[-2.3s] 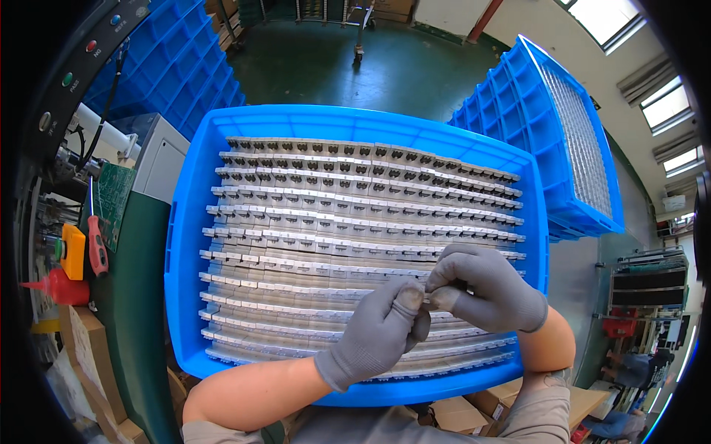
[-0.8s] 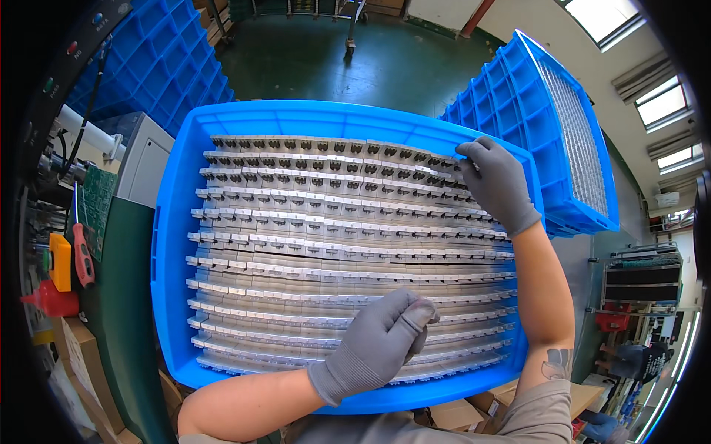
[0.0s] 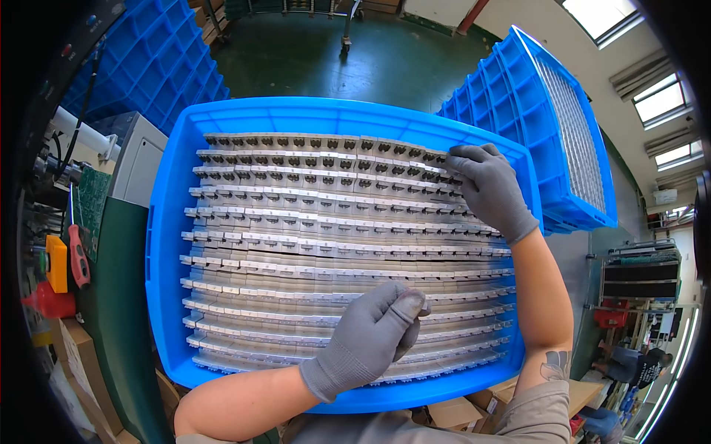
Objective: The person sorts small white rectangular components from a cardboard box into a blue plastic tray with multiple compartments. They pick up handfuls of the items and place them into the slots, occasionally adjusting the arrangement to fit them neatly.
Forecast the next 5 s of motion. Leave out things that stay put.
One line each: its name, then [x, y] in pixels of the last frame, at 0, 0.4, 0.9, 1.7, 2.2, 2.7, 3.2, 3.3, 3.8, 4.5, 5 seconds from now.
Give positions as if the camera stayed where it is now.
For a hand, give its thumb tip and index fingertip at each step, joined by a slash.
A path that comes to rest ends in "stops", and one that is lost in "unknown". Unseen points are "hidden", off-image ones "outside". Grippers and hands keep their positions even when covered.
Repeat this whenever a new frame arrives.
small white rectangular component: hidden hidden [410, 282] [438, 170] [434, 170] [429, 170] hidden hidden hidden hidden hidden
left hand: [416, 294]/[424, 311] [406, 282]/[415, 299] [400, 277]/[407, 290] [407, 284]/[416, 300] [423, 298]/[430, 302] [412, 289]/[425, 305] [364, 256]/[415, 277] [370, 259]/[420, 281] [379, 261]/[417, 303] [403, 282]/[420, 305] [410, 292]/[426, 311]
right hand: [466, 175]/[450, 163] [460, 188]/[449, 173] [411, 301]/[415, 281] [447, 173]/[448, 169] [442, 174]/[442, 169] [450, 178]/[438, 167] [413, 306]/[405, 293] [403, 323]/[399, 309] [408, 303]/[407, 290] [441, 228]/[431, 237] [445, 154]/[447, 153]

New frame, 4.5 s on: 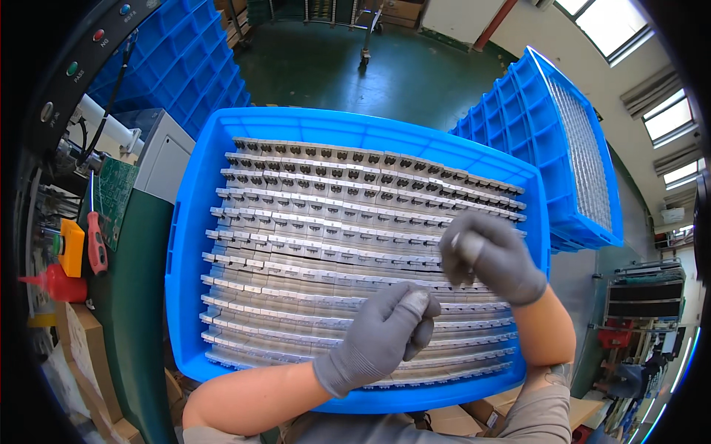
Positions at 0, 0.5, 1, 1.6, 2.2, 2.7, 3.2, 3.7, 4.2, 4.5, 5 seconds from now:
small white rectangular component: hidden hidden hidden [424, 276] [455, 194] [437, 181] hidden hidden hidden hidden hidden
left hand: [421, 289]/[435, 312] [427, 299]/[440, 317] [429, 300]/[442, 317] [415, 282]/[430, 293] [417, 282]/[431, 289] [420, 286]/[435, 293] [418, 282]/[434, 292] [401, 269]/[430, 289] [387, 258]/[428, 282] [395, 258]/[434, 285] [405, 265]/[431, 288]
right hand: [458, 240]/[449, 248] [463, 172]/[465, 171] [467, 173]/[462, 167] [438, 280]/[425, 265] [462, 193]/[460, 192] [446, 185]/[448, 183] [457, 188]/[447, 181] [456, 194]/[446, 188] [451, 227]/[440, 213] [420, 318]/[411, 304] [435, 288]/[425, 277]

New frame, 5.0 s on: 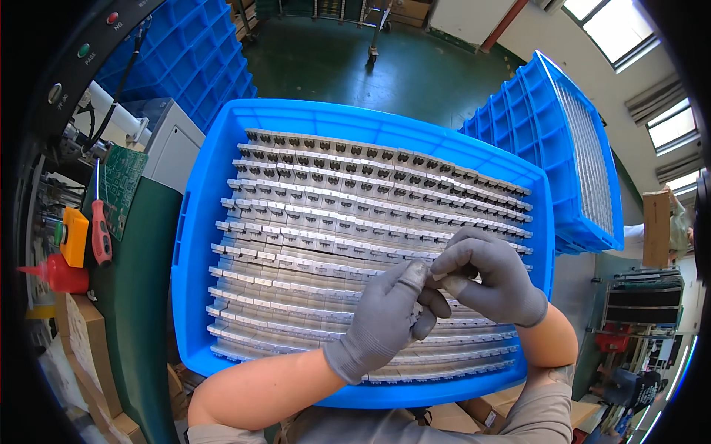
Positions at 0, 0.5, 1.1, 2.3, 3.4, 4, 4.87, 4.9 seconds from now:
small white rectangular component: hidden [440, 269] [450, 165] hidden hidden hidden hidden hidden
left hand: [417, 260]/[441, 284] [427, 274]/[438, 279] [434, 280]/[445, 285] [429, 274]/[443, 284] [404, 254]/[434, 265] [412, 255]/[434, 286] [432, 271]/[437, 281] [430, 269]/[437, 280]
right hand: [445, 284]/[436, 272] [453, 265]/[454, 261] [457, 168]/[456, 167] [468, 173]/[455, 164] [420, 298]/[414, 279] [433, 294]/[436, 278] [447, 286]/[451, 279] [448, 282]/[453, 275]

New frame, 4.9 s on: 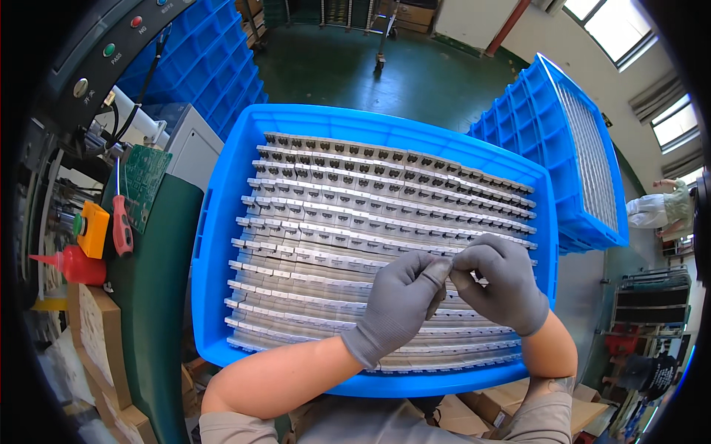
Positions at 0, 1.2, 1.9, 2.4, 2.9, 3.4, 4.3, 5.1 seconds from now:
small white rectangular component: hidden hidden hidden hidden hidden hidden [446, 252] [395, 181]
left hand: [440, 260]/[447, 271] [426, 250]/[458, 277] [423, 246]/[457, 277] [451, 264]/[464, 272] [456, 272]/[465, 272] [466, 275]/[469, 280] [446, 259]/[462, 265] [465, 271]/[478, 281]
right hand: [457, 272]/[462, 264] [436, 194]/[429, 187] [443, 294]/[442, 286] [459, 265]/[456, 260] [441, 199]/[439, 200] [413, 186]/[416, 182] [457, 261]/[448, 250] [403, 179]/[403, 174]

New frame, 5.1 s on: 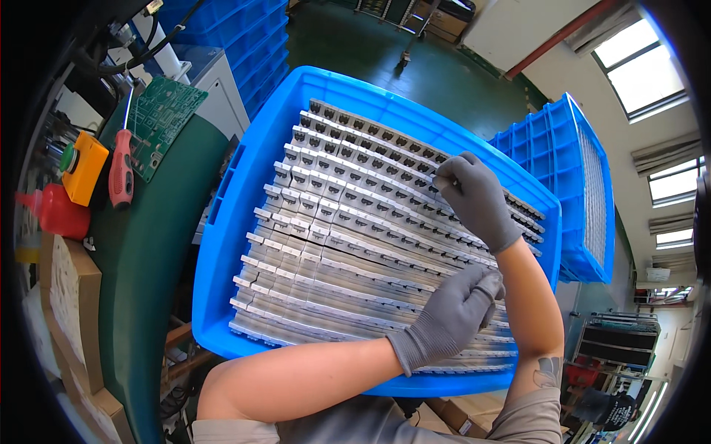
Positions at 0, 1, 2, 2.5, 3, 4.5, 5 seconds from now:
handful of small white components: hidden hidden hidden hidden hidden [388, 322] [374, 318]
left hand: [498, 279]/[504, 290] [509, 294]/[508, 293] [508, 293]/[506, 296] [510, 297]/[505, 300] [509, 294]/[503, 303] [362, 259]/[407, 258] [344, 276]/[382, 269]
right hand: [443, 181]/[443, 176] [441, 181]/[439, 178] [445, 201]/[426, 189] [465, 208]/[446, 194] [461, 210]/[440, 193] [416, 377]/[423, 361] [384, 353]/[387, 342]

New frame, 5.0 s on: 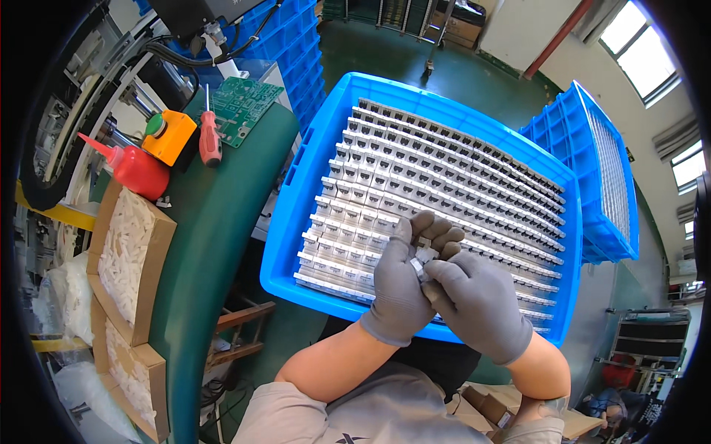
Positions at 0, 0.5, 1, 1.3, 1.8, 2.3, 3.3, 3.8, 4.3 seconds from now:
handful of small white components: [423, 259] [415, 261] [407, 265] [401, 271] [404, 276] [405, 276] [407, 268] [409, 272] [410, 275]
small white rectangular component: hidden hidden [482, 224] [471, 164] [448, 153] hidden hidden hidden hidden
small white rectangular component: hidden hidden hidden hidden hidden hidden [414, 283] [462, 182] [455, 171]
left hand: [397, 223]/[427, 217] [386, 225]/[416, 217] [386, 229]/[408, 228] [390, 234]/[411, 241] [392, 240]/[416, 253] [393, 240]/[418, 253] [381, 236]/[413, 223] [388, 240]/[417, 241] [389, 243]/[424, 250]
right hand: [433, 287]/[435, 272] [430, 281]/[437, 270] [481, 231]/[487, 226] [475, 167]/[478, 164] [454, 155]/[458, 156] [457, 159]/[454, 154] [420, 294]/[422, 280] [469, 192]/[472, 186] [463, 174]/[459, 166]

